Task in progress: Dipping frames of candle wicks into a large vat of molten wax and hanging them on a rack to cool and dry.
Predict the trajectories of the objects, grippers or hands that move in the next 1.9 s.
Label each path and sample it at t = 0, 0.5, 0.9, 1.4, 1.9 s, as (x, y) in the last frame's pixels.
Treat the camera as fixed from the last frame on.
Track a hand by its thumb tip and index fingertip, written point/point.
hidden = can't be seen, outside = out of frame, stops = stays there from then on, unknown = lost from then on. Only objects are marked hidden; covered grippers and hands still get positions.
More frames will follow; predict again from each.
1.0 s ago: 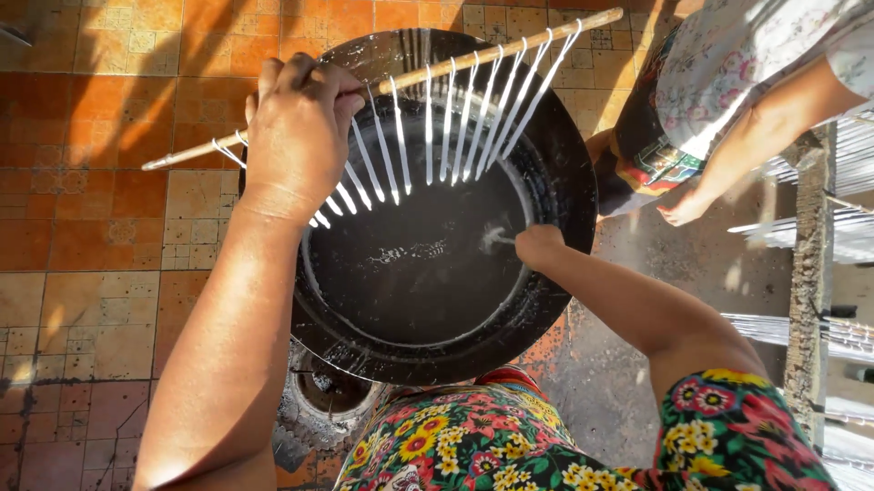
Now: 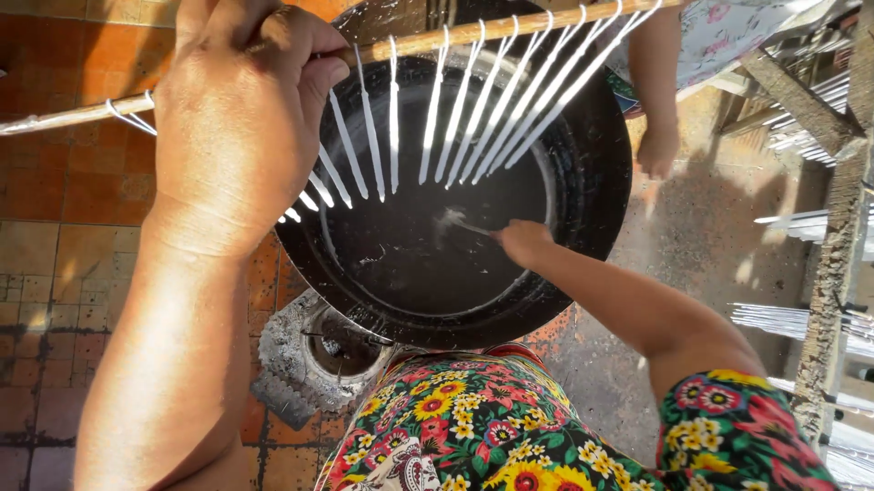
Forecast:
wooden rod with hanging white candle wicks: (396, 82) (386, 102) (378, 116) (370, 132) (449, 160)
long-handled wax-coated ladle: (472, 226) (483, 209) (473, 269) (389, 238) (517, 277)
right hand: (529, 243)/(491, 233) (529, 224)/(516, 220) (506, 267)/(494, 268) (432, 255)/(422, 253) (571, 320)/(555, 308)

